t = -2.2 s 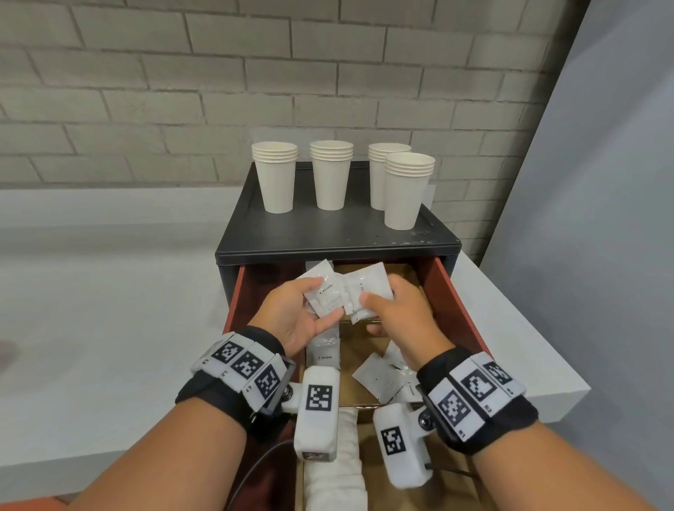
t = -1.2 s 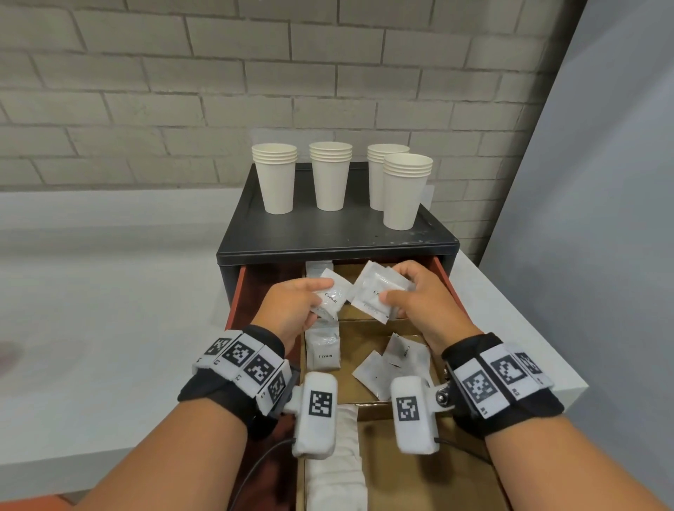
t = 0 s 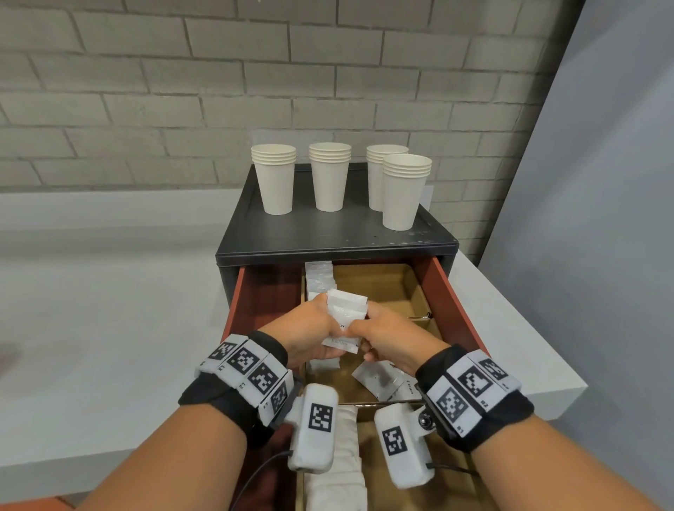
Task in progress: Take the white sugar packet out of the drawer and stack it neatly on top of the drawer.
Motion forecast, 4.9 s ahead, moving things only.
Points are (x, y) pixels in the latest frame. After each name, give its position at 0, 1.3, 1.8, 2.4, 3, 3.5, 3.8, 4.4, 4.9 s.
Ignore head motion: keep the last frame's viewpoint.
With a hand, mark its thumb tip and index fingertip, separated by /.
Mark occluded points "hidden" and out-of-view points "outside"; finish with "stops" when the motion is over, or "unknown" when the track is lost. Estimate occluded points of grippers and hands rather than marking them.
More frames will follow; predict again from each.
small bunch of white packets: (344, 318) (323, 353) (325, 366) (325, 366) hidden hidden hidden hidden hidden
loose bunch of white packets: (385, 380) (385, 380) (377, 376) (376, 376) (351, 324) (340, 301) (339, 302) (319, 290) (301, 283)
left hand: (343, 338)/(354, 305) (323, 315)/(306, 318) (324, 316)/(308, 319) (321, 309)/(315, 304) (360, 287)/(375, 299) (347, 291)/(350, 282) (339, 281)/(348, 283) (328, 288)/(322, 281) (307, 279)/(299, 275)
right hand: (344, 328)/(336, 314) (323, 391)/(324, 374) (375, 384)/(390, 344) (387, 389)/(377, 351) (340, 330)/(341, 296) (333, 317)/(342, 274) (346, 300)/(345, 285) (375, 284)/(371, 284) (370, 287)/(363, 285)

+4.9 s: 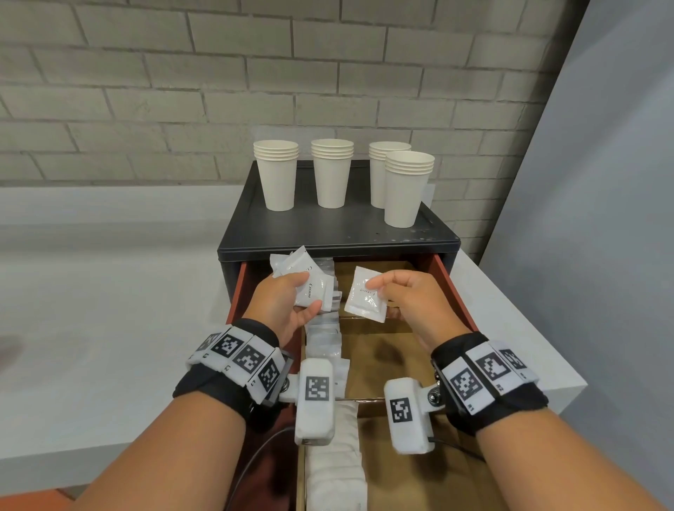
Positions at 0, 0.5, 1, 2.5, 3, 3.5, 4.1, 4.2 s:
loose bunch of white packets: (304, 278) (310, 281) (307, 278) (306, 305) (302, 298) (288, 287) (311, 308) (318, 310)
white packet: (366, 294) (370, 295) (356, 303) (327, 368) (332, 376) hidden hidden hidden
white packet: hidden hidden hidden hidden (321, 323) (347, 358) (331, 379) (331, 379)
left hand: (309, 276)/(301, 271) (315, 280)/(309, 276) (315, 279)/(310, 275) (312, 309)/(308, 291) (312, 306)/(300, 282) (301, 287)/(286, 276) (329, 316)/(319, 297) (333, 312)/(324, 297)
right hand: (371, 283)/(365, 282) (371, 296)/(364, 261) (358, 310)/(363, 287) (330, 391)/(338, 362) (321, 345)/(335, 334) (346, 339)/(346, 338) (326, 315)/(336, 301) (332, 313)/(341, 303)

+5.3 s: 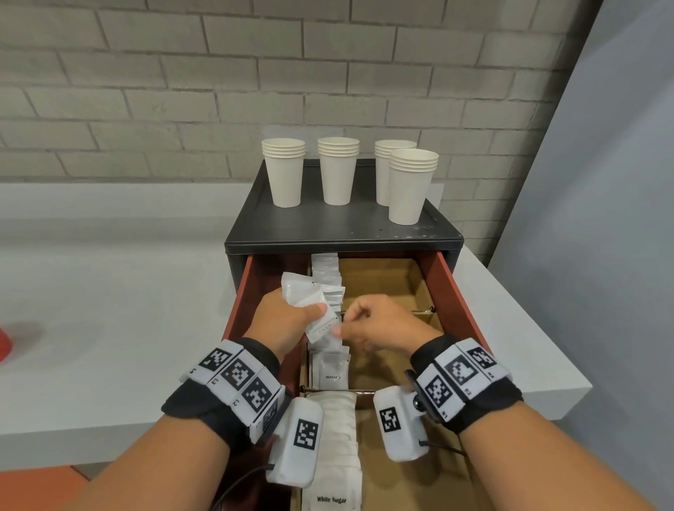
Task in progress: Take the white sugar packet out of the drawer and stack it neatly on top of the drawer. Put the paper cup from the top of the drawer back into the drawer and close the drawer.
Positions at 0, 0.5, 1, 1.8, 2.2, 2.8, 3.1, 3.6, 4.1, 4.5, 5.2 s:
loose bunch of white packets: (309, 301) (305, 296) (317, 311) (328, 329) (334, 357) (329, 367) (329, 372) (329, 372) (329, 372) (329, 372) hidden
white packet: hidden (332, 323) (328, 373) (330, 375) hidden hidden hidden hidden hidden hidden hidden
left hand: (323, 307)/(316, 292) (309, 291)/(309, 294) (310, 304)/(316, 294) (324, 330)/(326, 323) (317, 326)/(329, 321) (319, 311)/(308, 324) (318, 301)/(306, 320) (340, 323)/(316, 308) (338, 346)/(302, 297) (335, 339)/(305, 296) (386, 186)/(373, 174)
right hand: (325, 331)/(342, 326) (342, 328)/(335, 309) (342, 379)/(350, 371) (328, 338)/(339, 320) (338, 363)/(347, 348) (329, 385)/(333, 371) (323, 388)/(324, 344) (336, 385)/(335, 339) (345, 359)/(330, 315) (373, 313)/(357, 295) (409, 200)/(422, 182)

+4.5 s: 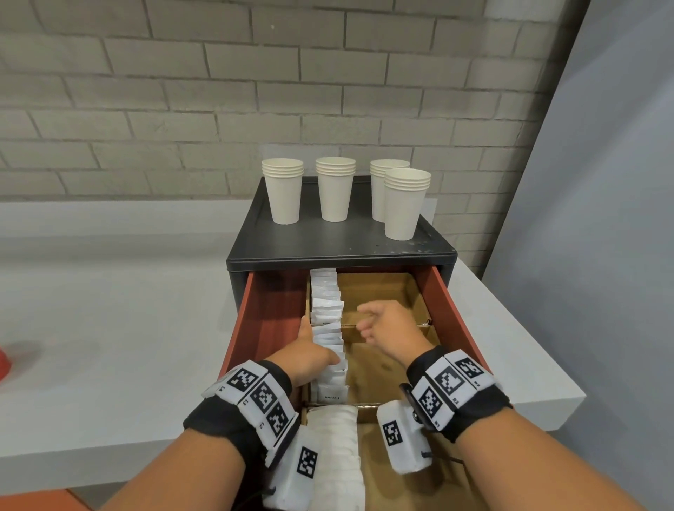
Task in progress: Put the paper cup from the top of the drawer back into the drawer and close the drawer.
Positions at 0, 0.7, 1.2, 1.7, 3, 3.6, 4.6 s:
stack of white paper cups: (380, 190) (380, 190) hidden hidden (283, 324) (280, 312) (277, 286)
stack of white paper cups: (404, 204) (404, 204) (381, 194) (382, 181) (238, 225) (252, 253) (272, 341)
left hand: (335, 353)/(305, 310) (382, 203)/(369, 192) (406, 193)/(392, 187) (401, 176)/(405, 168) (245, 203)/(262, 194) (271, 255)/(270, 218) (241, 288)/(250, 278)
right hand: (372, 327)/(355, 309) (404, 216)/(416, 198) (423, 206)/(405, 198) (405, 192)/(388, 176) (265, 305)/(293, 312) (280, 307)/(297, 276) (268, 356)/(270, 318)

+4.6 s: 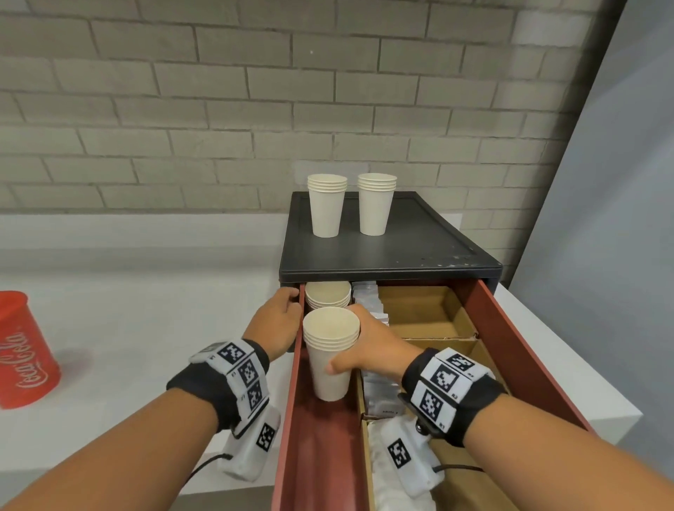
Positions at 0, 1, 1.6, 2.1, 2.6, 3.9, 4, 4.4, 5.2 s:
stack of white paper cups: (326, 205) (326, 205) (327, 203) (333, 194) (310, 258) (323, 357) (331, 363) (355, 382) (337, 474)
stack of white paper cups: (376, 204) (376, 204) (373, 205) (374, 200) (368, 329) (333, 387) stops
left hand: (295, 300)/(300, 290) (310, 217)/(313, 214) (334, 205)/(322, 197) (351, 189)/(351, 172) (329, 251)/(332, 219) (338, 370)/(356, 293) (352, 379)/(365, 298) (340, 404)/(364, 346) (296, 331)/(301, 336)
right hand: (327, 367)/(331, 329) (380, 232)/(374, 222) (372, 203)/(379, 193) (368, 198)/(371, 182) (365, 353)/(346, 292) (372, 363)/(345, 286) (371, 343)/(349, 244) (362, 391)/(335, 308) (356, 496)/(299, 393)

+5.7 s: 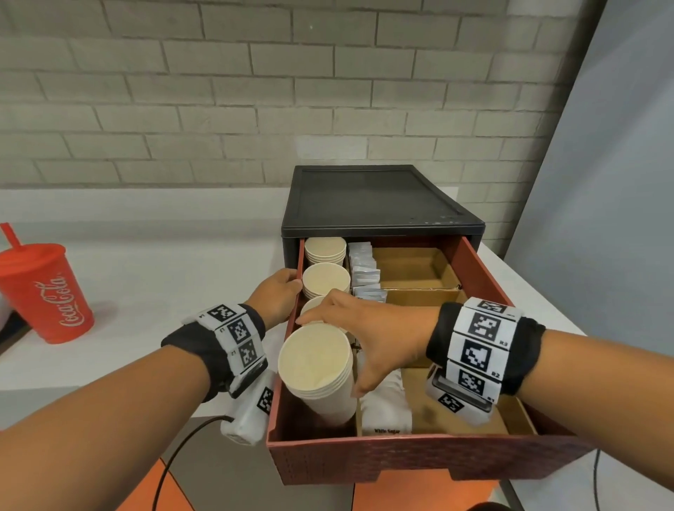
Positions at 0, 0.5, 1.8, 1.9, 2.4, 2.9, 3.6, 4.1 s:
stack of white paper cups: (319, 375) (338, 386) (338, 386) (338, 386) (338, 386) (338, 386) hidden hidden
red plastic drawer: (408, 363) (408, 363) (425, 368) (426, 358) (400, 316) (390, 286) (381, 261) (381, 261)
left hand: (298, 276)/(303, 273) (298, 277)/(303, 274) (351, 440)/(306, 313) (355, 425)/(309, 310) (353, 342)/(311, 256) (343, 306)/(323, 226) (340, 261)/(320, 209) (342, 263)/(322, 210)
right hand: (353, 392)/(294, 319) (355, 396)/(292, 317) (500, 441)/(489, 319) (500, 425)/(494, 309) (462, 342)/(473, 272) (437, 296)/(450, 222) (416, 262)/(436, 228) (423, 251)/(437, 216)

